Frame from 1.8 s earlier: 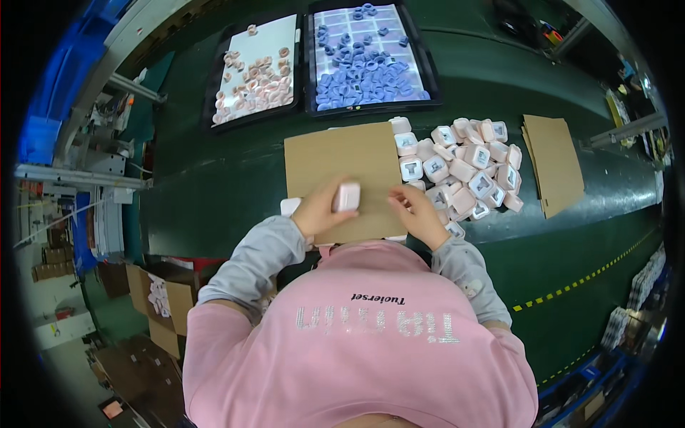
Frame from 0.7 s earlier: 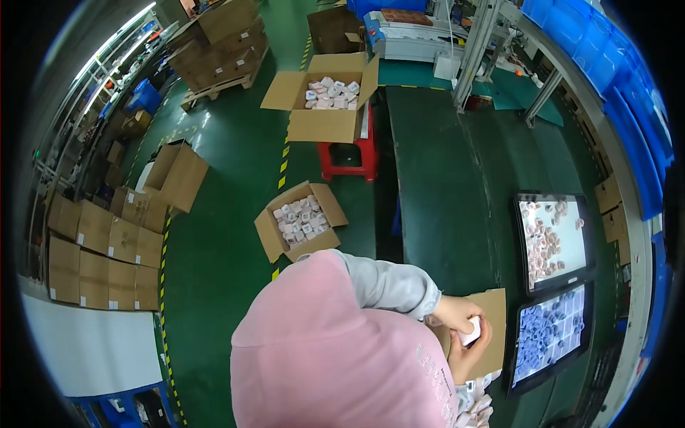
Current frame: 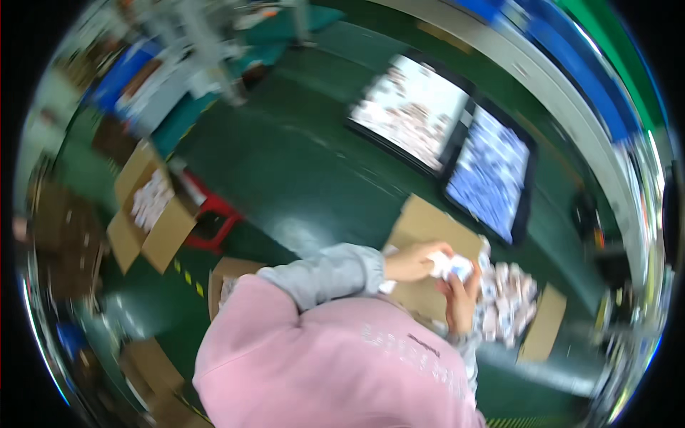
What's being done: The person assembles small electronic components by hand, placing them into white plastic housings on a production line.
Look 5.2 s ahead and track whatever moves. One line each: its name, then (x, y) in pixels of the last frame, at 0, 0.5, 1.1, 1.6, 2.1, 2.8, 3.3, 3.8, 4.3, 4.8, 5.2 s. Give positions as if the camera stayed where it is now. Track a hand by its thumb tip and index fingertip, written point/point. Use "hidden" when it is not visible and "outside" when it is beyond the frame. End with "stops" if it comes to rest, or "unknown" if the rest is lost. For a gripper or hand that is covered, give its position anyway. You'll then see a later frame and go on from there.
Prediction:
pale pink hinged case: (451, 266) (448, 281) (468, 294) (471, 284) (471, 294) stops
pale pink hinged case: (391, 253) (391, 253) (390, 255) (390, 256) (447, 286) (451, 296) (457, 297) (471, 294) (456, 295) (507, 315) hidden
pale pink hinged case: (380, 275) (380, 275) (380, 275) (380, 275) (380, 275) (380, 275) (380, 275) (380, 275) (380, 275) (380, 275) (394, 280)
blue plastic insert: (457, 271) (454, 284) (498, 250) hidden hidden hidden hidden hidden hidden hidden hidden
blue plastic insert: hidden hidden hidden hidden hidden hidden (447, 290) (457, 292) (457, 306) hidden hidden
left hand: (429, 264)/(450, 255) (442, 293)/(447, 282) (491, 258)/(490, 250) (389, 268)/(404, 233) (430, 287)/(448, 280) (434, 290)/(455, 280) (438, 294)/(451, 285) (446, 297)/(453, 288) (449, 305)/(455, 301) (458, 221)/(461, 203) (383, 290)/(401, 269)
right hand: (451, 275)/(467, 260) (444, 288)/(460, 271) (489, 293)/(485, 285) (477, 286)/(491, 277) (466, 279)/(457, 261) (444, 297)/(466, 278) (465, 292)/(460, 277) (471, 289)/(481, 275) (464, 288)/(451, 276) (501, 310)/(512, 305) (480, 298)/(494, 291)

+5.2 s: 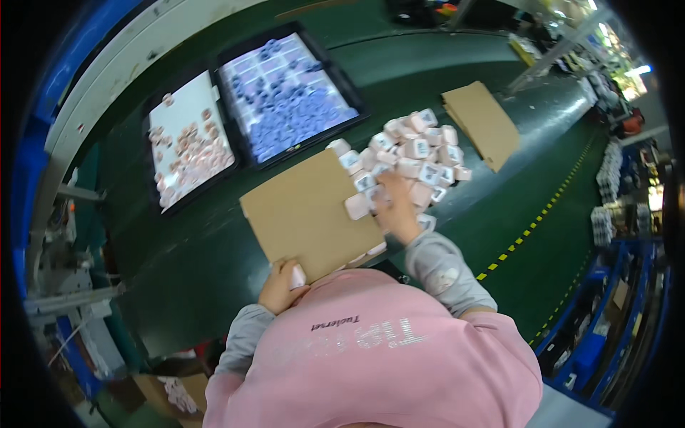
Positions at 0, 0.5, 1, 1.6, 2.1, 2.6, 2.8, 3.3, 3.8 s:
pale pink hinged case: (296, 277) (330, 233) (326, 242) (330, 231) (329, 242) (330, 248) (332, 252) (339, 241) (343, 233)
left hand: (304, 288)/(294, 260) (321, 242)/(321, 212) (323, 248)/(324, 217) (329, 253)/(317, 213) (330, 257)/(320, 223) (325, 256)/(325, 227) (320, 255)/(325, 227) (332, 260)/(325, 239) (342, 253)/(333, 239)
right hand: (374, 196)/(376, 177) (330, 242)/(325, 216) (329, 253)/(323, 226) (327, 236)/(328, 208) (330, 235)/(324, 213) (329, 256)/(323, 225) (337, 246)/(329, 221) (330, 247)/(331, 225) (334, 237)/(337, 219)

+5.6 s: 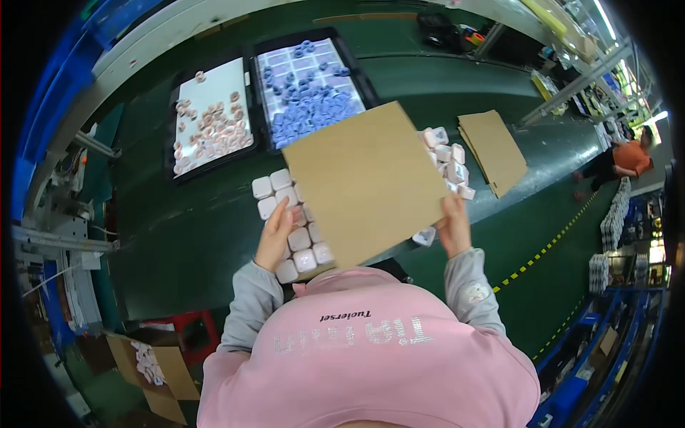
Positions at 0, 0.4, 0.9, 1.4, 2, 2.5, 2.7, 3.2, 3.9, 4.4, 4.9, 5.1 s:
brown cardboard sheet: (366, 182) (511, 149) (495, 147) (495, 145) (488, 148) stops
pale pink hinged case: (262, 187) (262, 187) (262, 187) (262, 187) (265, 184) (327, 208) (334, 210) (336, 221) (348, 200) (361, 212) (418, 178) (430, 183)
blue plastic insert: hidden hidden hidden hidden hidden hidden hidden (349, 220) (347, 210) (364, 218) (298, 113) hidden
left hand: (288, 213)/(287, 199) (378, 220)/(358, 198) (391, 210)/(368, 193) (379, 209)/(360, 196) (273, 191)/(262, 170) (324, 222)/(330, 183) (336, 229)/(334, 192) (310, 227)/(325, 203) (344, 219)/(339, 207) (357, 228)/(353, 221) (307, 117)/(297, 110) (287, 167)/(283, 156)
right hand: (447, 196)/(447, 189) (553, 175)/(551, 174) (476, 160)/(483, 148) (481, 162)/(483, 148) (401, 183)/(400, 169) (345, 193)/(326, 193) (336, 209)/(336, 194) (364, 200)/(340, 202) (345, 198)/(348, 187) (364, 196)/(349, 201) (423, 180)/(423, 175) (421, 190)/(430, 176)

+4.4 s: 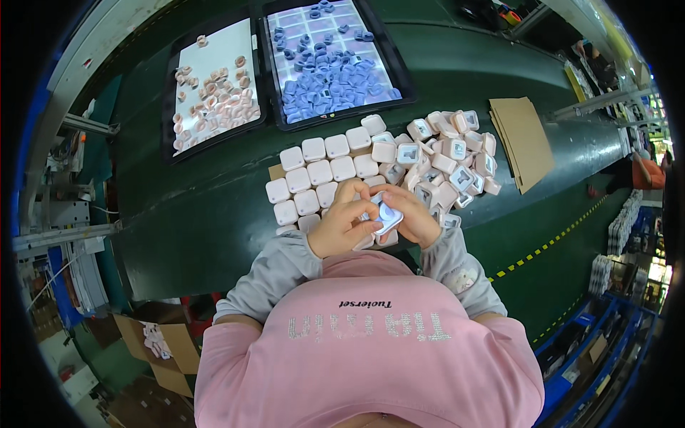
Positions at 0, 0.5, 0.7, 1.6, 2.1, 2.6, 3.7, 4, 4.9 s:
pale pink hinged case: (383, 214) (445, 168) (457, 175) hidden hidden hidden hidden hidden hidden
pale pink hinged case: (291, 158) (291, 158) (295, 157) (361, 206) (370, 199) (366, 204) (377, 192) (378, 194) (477, 157)
blue plastic insert: (385, 217) (312, 86) hidden hidden hidden hidden hidden hidden hidden
blue plastic insert: hidden hidden hidden hidden hidden hidden (378, 191) (373, 201) (338, 75)
left hand: (377, 229)/(373, 221) (322, 91)/(311, 82) (299, 144)/(294, 132) (364, 220)/(364, 185) (362, 216)/(367, 173) (357, 211)/(366, 172) (352, 207)/(363, 187) (368, 213)/(365, 196) (342, 91)/(333, 89)
right hand: (386, 192)/(368, 193) (450, 170)/(449, 163) (446, 180)/(457, 165) (362, 209)/(369, 178) (384, 189)/(380, 164) (363, 221)/(374, 173) (397, 188)/(385, 157) (379, 193)/(378, 168) (483, 161)/(483, 158)

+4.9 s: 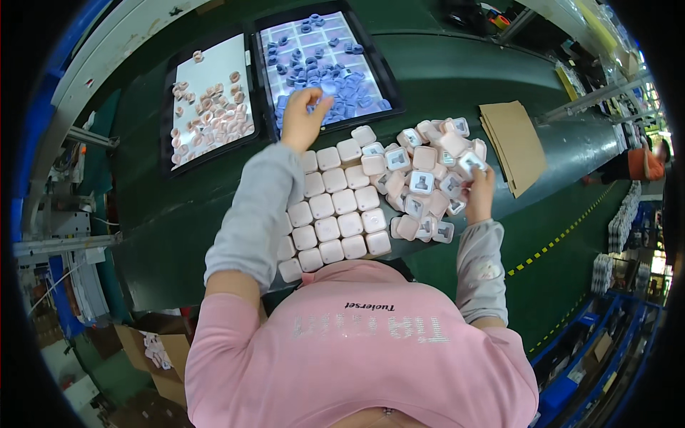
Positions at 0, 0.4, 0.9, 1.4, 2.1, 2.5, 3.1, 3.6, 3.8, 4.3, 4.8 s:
pale pink hinged case: (307, 162) (311, 158) (325, 155) (358, 203) (370, 197) (370, 206) (453, 133) (417, 104) stops
pale pink hinged case: (329, 158) (329, 158) (329, 158) (329, 158) (329, 158) (329, 158) (329, 158) (333, 154) (326, 153) (351, 190) (362, 202)
blue plastic insert: hidden hidden hidden hidden (382, 188) (375, 212) (312, 103) hidden hidden hidden hidden
left hand: (332, 105)/(323, 103) (313, 170)/(309, 146) (327, 177)/(318, 150) (356, 215)/(363, 185) (342, 201)/(357, 179) (376, 227)/(365, 211) (321, 112)/(310, 106) (339, 166)/(325, 145) (337, 169)/(323, 146) (351, 207)/(351, 166) (361, 216)/(367, 179)
right hand: (474, 167)/(474, 164) (471, 164)/(488, 156) (392, 179)/(380, 176) (360, 203)/(371, 172) (405, 171)/(372, 172) (377, 188)/(368, 178) (463, 130)/(464, 130) (412, 133)/(420, 119) (378, 163)/(380, 153) (373, 182)/(365, 161) (365, 200)/(371, 170)

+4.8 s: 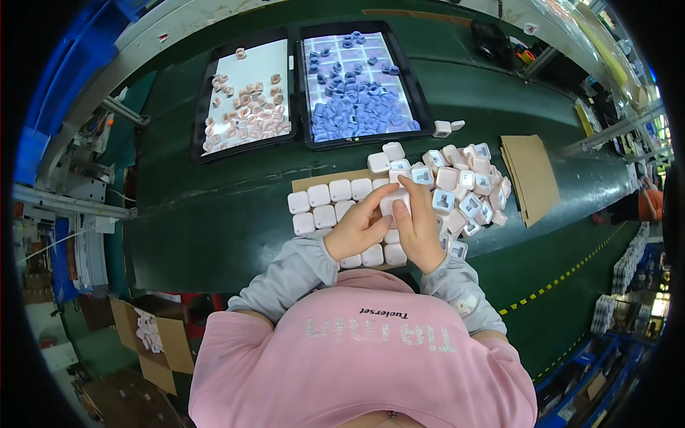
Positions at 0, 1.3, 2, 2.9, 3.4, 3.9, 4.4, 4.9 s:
pale pink hinged case: (395, 204) (402, 213) (475, 149) hidden hidden hidden hidden hidden
pale pink hinged case: (378, 163) (378, 163) (382, 160) (390, 187) (390, 204) (392, 205) (403, 209) (402, 200)
blue plastic insert: hidden hidden hidden hidden hidden (406, 204) (396, 218) (385, 177)
left hand: (387, 223)/(397, 189) (401, 238)/(394, 224) (388, 163)/(383, 143) (382, 194)/(383, 169) (388, 215)/(394, 186) (370, 205)/(385, 180) (390, 228)/(388, 214) (382, 190)/(376, 180)
right hand: (395, 206)/(403, 179) (405, 199)/(393, 195) (473, 153)/(488, 146) (394, 202)/(390, 169) (389, 211)/(397, 183) (430, 195)/(411, 178) (400, 204)/(394, 189) (427, 186)/(411, 188)

